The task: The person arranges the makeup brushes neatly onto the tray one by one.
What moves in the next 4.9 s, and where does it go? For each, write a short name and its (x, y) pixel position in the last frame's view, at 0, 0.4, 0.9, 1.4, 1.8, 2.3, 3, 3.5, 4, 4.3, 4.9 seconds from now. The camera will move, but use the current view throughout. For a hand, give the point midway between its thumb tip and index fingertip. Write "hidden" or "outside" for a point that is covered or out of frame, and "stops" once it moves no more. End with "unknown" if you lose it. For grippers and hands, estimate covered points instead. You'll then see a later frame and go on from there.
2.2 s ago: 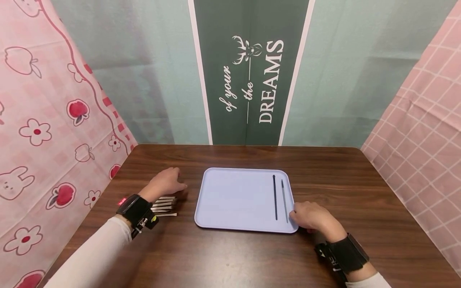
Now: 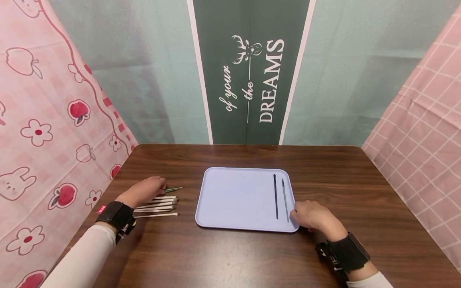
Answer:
thin green makeup brush: (167, 190) (167, 190) (167, 190) (173, 179) (181, 176) (190, 175) (201, 182) (211, 181) (220, 185) (226, 186) (238, 193)
left hand: (166, 193) (167, 194) (167, 193) (175, 182) (181, 179) (192, 178) (205, 179) (214, 179) (223, 184) (229, 187) (240, 192)

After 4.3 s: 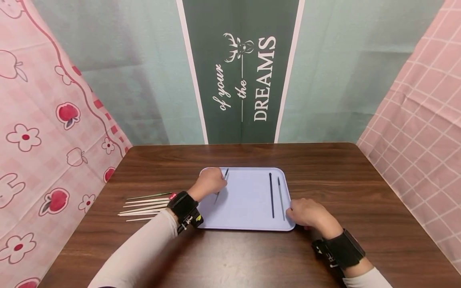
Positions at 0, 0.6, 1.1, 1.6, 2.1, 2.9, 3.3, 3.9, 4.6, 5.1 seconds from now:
thin green makeup brush: (221, 186) (233, 193) (241, 194) (248, 197) (254, 196) (260, 196) stops
left hand: (224, 187) (235, 192) (244, 193) (252, 194) (258, 195) (265, 195) (265, 195) (265, 194) (267, 193) (248, 188)

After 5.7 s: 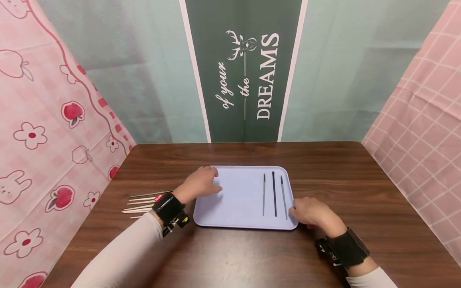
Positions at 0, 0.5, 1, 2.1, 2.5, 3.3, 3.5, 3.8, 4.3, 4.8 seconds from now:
thin green makeup brush: (151, 194) (151, 194) (151, 194) (151, 194) (156, 193) (157, 189) (157, 189) (157, 188) (162, 180) (172, 176)
left hand: (222, 185) (198, 183) (176, 184) (159, 192) (158, 194) (158, 191) (159, 191) (160, 189) (165, 181) (174, 177)

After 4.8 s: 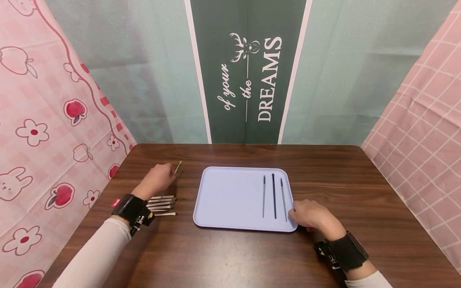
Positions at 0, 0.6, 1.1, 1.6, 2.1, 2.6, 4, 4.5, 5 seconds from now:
thin green makeup brush: (174, 175) (184, 183) (193, 183) (207, 185) (226, 189) (243, 196) (254, 195) stops
left hand: (175, 177) (187, 180) (195, 181) (210, 184) (230, 187) (248, 191) (259, 193) (259, 194) (255, 190)

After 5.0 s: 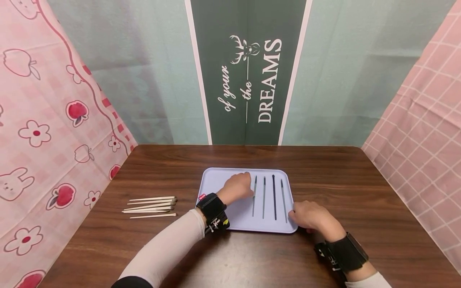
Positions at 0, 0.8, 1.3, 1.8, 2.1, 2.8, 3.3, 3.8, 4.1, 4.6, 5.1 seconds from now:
left hand: (255, 191) (237, 187) (219, 185) (197, 184) (185, 185) (167, 192) (160, 196) (158, 199) (158, 199) (159, 200) (162, 195)

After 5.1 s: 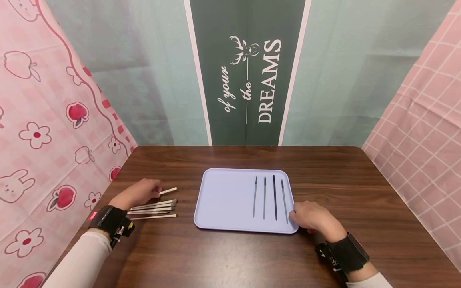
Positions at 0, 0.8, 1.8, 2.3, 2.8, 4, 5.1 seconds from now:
white makeup brush: (158, 194) (169, 188) (190, 190) (203, 190) (212, 191) (237, 193) (246, 195)
left hand: (162, 196) (173, 188) (196, 187) (207, 186) (217, 187) (240, 187) (250, 190)

